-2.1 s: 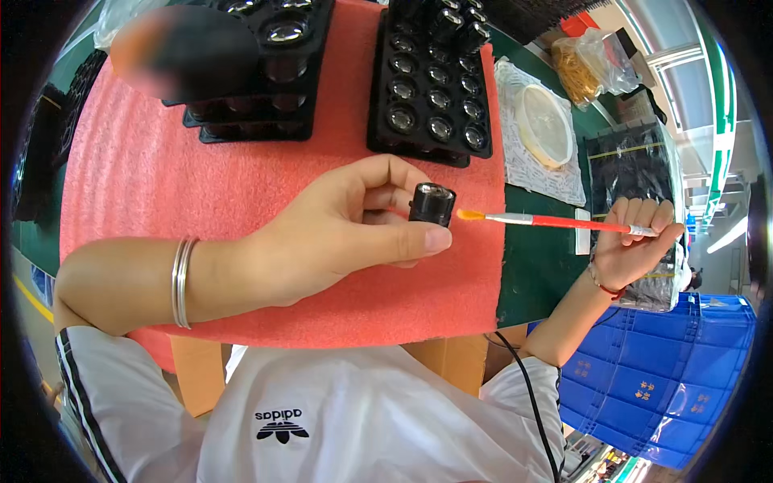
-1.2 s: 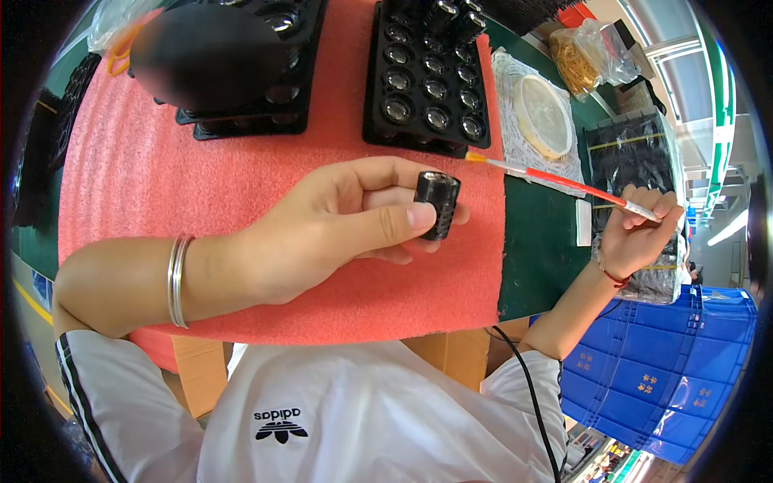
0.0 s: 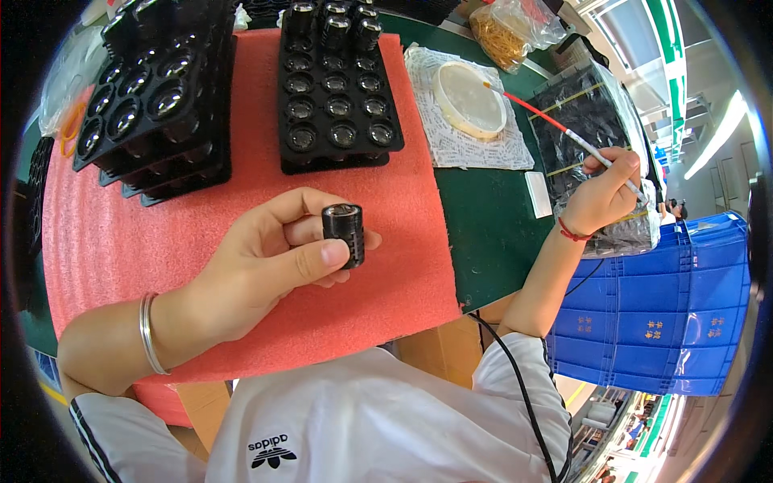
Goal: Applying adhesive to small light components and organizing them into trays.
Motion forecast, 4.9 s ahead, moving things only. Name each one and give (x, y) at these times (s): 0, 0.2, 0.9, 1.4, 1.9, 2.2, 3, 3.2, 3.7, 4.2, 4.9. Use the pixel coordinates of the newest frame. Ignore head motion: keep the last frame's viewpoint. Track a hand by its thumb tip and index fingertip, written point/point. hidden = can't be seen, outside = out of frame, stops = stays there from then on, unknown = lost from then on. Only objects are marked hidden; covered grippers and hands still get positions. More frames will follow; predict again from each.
red-handled paintbrush: (565, 130) (568, 131) (544, 137) (545, 143) (524, 218) (507, 205) (508, 176) (522, 173) (525, 171) (524, 153) (526, 140)
black cylindrical light component: (343, 234) (343, 235) (350, 250) (361, 243) (365, 239) (361, 235) (361, 236) (360, 234) (393, 324) (172, 27) (184, 18)
left hand: (347, 252)/(350, 210) (347, 252)/(351, 212) (353, 262)/(358, 234) (356, 261)/(366, 226) (359, 261)/(365, 228) (361, 266)/(361, 227) (354, 251)/(370, 212) (351, 248)/(372, 216) (372, 345)/(390, 298) (166, 55)/(164, 11) (180, 43)/(146, 31)
right hand: (636, 159)/(600, 155) (635, 160)/(600, 155) (643, 155)/(612, 157) (640, 149)/(618, 161) (642, 171)/(614, 184) (636, 169)/(605, 183) (632, 156)/(603, 170) (632, 151)/(609, 167) (628, 149)/(607, 167) (623, 146)/(603, 158) (627, 146)/(603, 153)

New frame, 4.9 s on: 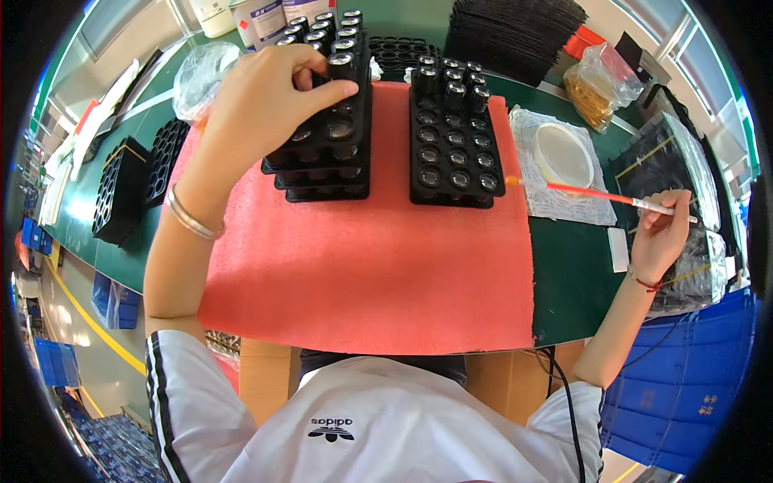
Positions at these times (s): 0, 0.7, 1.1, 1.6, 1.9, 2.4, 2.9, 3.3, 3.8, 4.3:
red-handled paintbrush: (604, 196) (640, 188) (653, 209) (643, 212) (600, 210) (637, 207) (635, 184) (607, 193) (565, 216) (568, 202)
black cylindrical light component: (454, 97) (454, 97) (451, 92) (488, 151) (450, 238) (433, 223) (432, 222) (424, 213) (429, 208) (427, 206)
left hand: (342, 88)/(310, 70) (489, 160)/(462, 97) (480, 139)/(454, 93) (463, 243)/(497, 166) (425, 290)/(454, 245) (423, 254)/(440, 228) (423, 242)/(438, 228) (423, 229)/(428, 184) (437, 233)/(440, 208) (430, 220)/(445, 202)
right hand: (688, 196)/(667, 204) (701, 212)/(676, 206) (697, 207)/(673, 210) (703, 216)/(672, 223) (678, 188)/(661, 205) (714, 229)/(679, 224) (693, 196)/(669, 203) (683, 183)/(661, 201) (679, 212)/(649, 220) (679, 205)/(651, 215)

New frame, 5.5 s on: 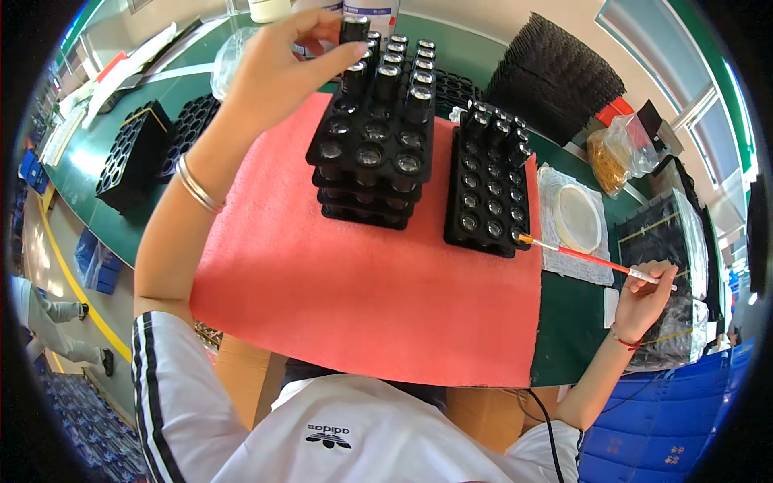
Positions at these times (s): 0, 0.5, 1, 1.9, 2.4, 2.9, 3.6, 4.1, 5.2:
red-handled paintbrush: (598, 261) (598, 267) (597, 267) (599, 257) (641, 251) (648, 276) (618, 275) (576, 306) (575, 293)
black cylindrical light component: (354, 31) (384, 82) (383, 93) (376, 96) (383, 97) stops
black cylindrical light component: (519, 153) (519, 153) (519, 153) (519, 153) (519, 153) (508, 196) (476, 286) (474, 281) (475, 278)
left hand: (355, 57)/(348, 31) (382, 101)/(365, 76) (385, 111)/(352, 98) (381, 110)/(343, 99) (505, 290)/(553, 230) (537, 207)/(522, 150) (462, 302)/(473, 270) (472, 315)/(474, 278) (474, 307)/(478, 275)
right hand: (675, 269)/(655, 276) (676, 272)/(656, 279) (677, 273)/(657, 282) (676, 270)/(657, 275) (693, 284)/(671, 277) (688, 280)/(661, 280) (697, 284)/(674, 294) (688, 295)/(659, 305) (683, 298)/(656, 303)

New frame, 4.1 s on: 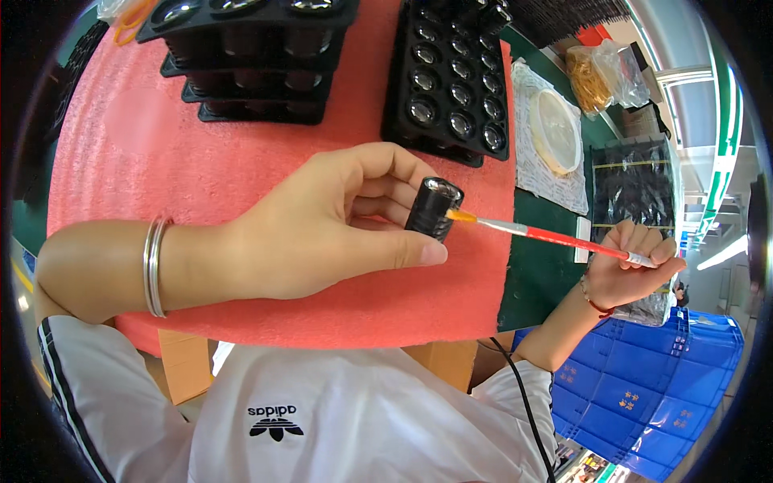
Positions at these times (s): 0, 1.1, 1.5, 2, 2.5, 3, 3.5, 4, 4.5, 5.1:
red-handled paintbrush: (553, 238) (555, 222) (563, 213) (587, 188) (586, 191) stops
black cylindrical light component: (432, 210) (435, 204) (434, 204) (463, 287) hidden outside outside stops
left hand: (429, 260)/(430, 200) (432, 249)/(436, 195) (436, 241)/(437, 195) (435, 324)/(454, 264) unknown
right hand: (685, 264)/(655, 265) (681, 267)/(653, 262) (678, 252)/(653, 250) (680, 238)/(656, 240) (671, 230)/(651, 237) (672, 230)/(650, 237) (671, 229)/(651, 235) (670, 225)/(651, 231) stops

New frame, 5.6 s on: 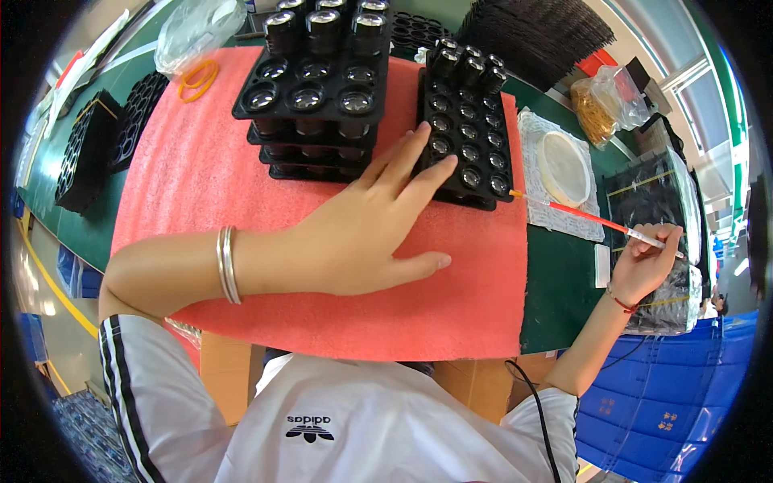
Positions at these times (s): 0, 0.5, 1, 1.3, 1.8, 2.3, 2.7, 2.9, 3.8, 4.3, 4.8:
red-handled paintbrush: (597, 220) (610, 207) (609, 209) (627, 206) (632, 215) (621, 208) (602, 227) (570, 238) (571, 230) hidden hidden
black cylindrical light component: (444, 63) (444, 63) (444, 63) (455, 56) (424, 223) (444, 238) (449, 222) (449, 221) (451, 221) hidden hidden
left hand: (433, 257)/(450, 158) (503, 135)/(458, 71) (495, 106)/(450, 55) (510, 98)/(465, 48) (415, 216)/(419, 212) (441, 261)/(443, 218) (451, 249)/(451, 215) (456, 248)/(454, 215) (453, 235)/(462, 213) (480, 226)/(476, 215) (473, 242)/(472, 217)
right hand: (678, 230)/(660, 238) (682, 233)/(664, 233) (684, 239)/(665, 236) (690, 243)/(668, 239) (681, 241)/(654, 235) (686, 238)/(654, 235) (690, 246)/(663, 251) (681, 245)/(652, 250) (674, 234)/(650, 242) unknown

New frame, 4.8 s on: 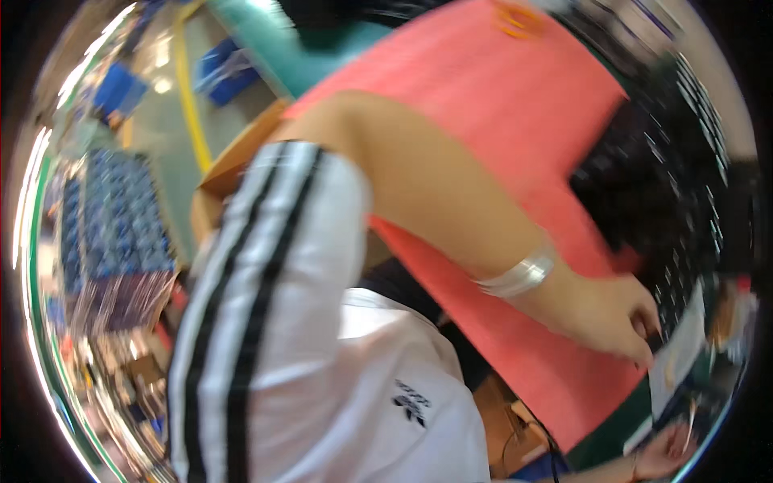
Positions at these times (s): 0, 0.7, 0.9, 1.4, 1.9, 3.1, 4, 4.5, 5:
red-handled paintbrush: hidden (637, 414) (646, 404) (663, 406) (667, 401) hidden hidden hidden hidden
black cylindrical light component: hidden (636, 352) (637, 353) (634, 355) (733, 268) (686, 162) (686, 149) hidden hidden
black cylindrical light component: (707, 237) (707, 237) (707, 237) (707, 237) (707, 237) (707, 237) (707, 237) (715, 229) (631, 357)
left hand: (639, 370)/(642, 347) (622, 373)/(637, 345) (629, 370)/(638, 345) (628, 367)/(643, 354) (712, 287)/(748, 263) (691, 199)/(692, 150) (681, 311)/(700, 239) (710, 283)/(715, 215) (624, 372)/(637, 366)

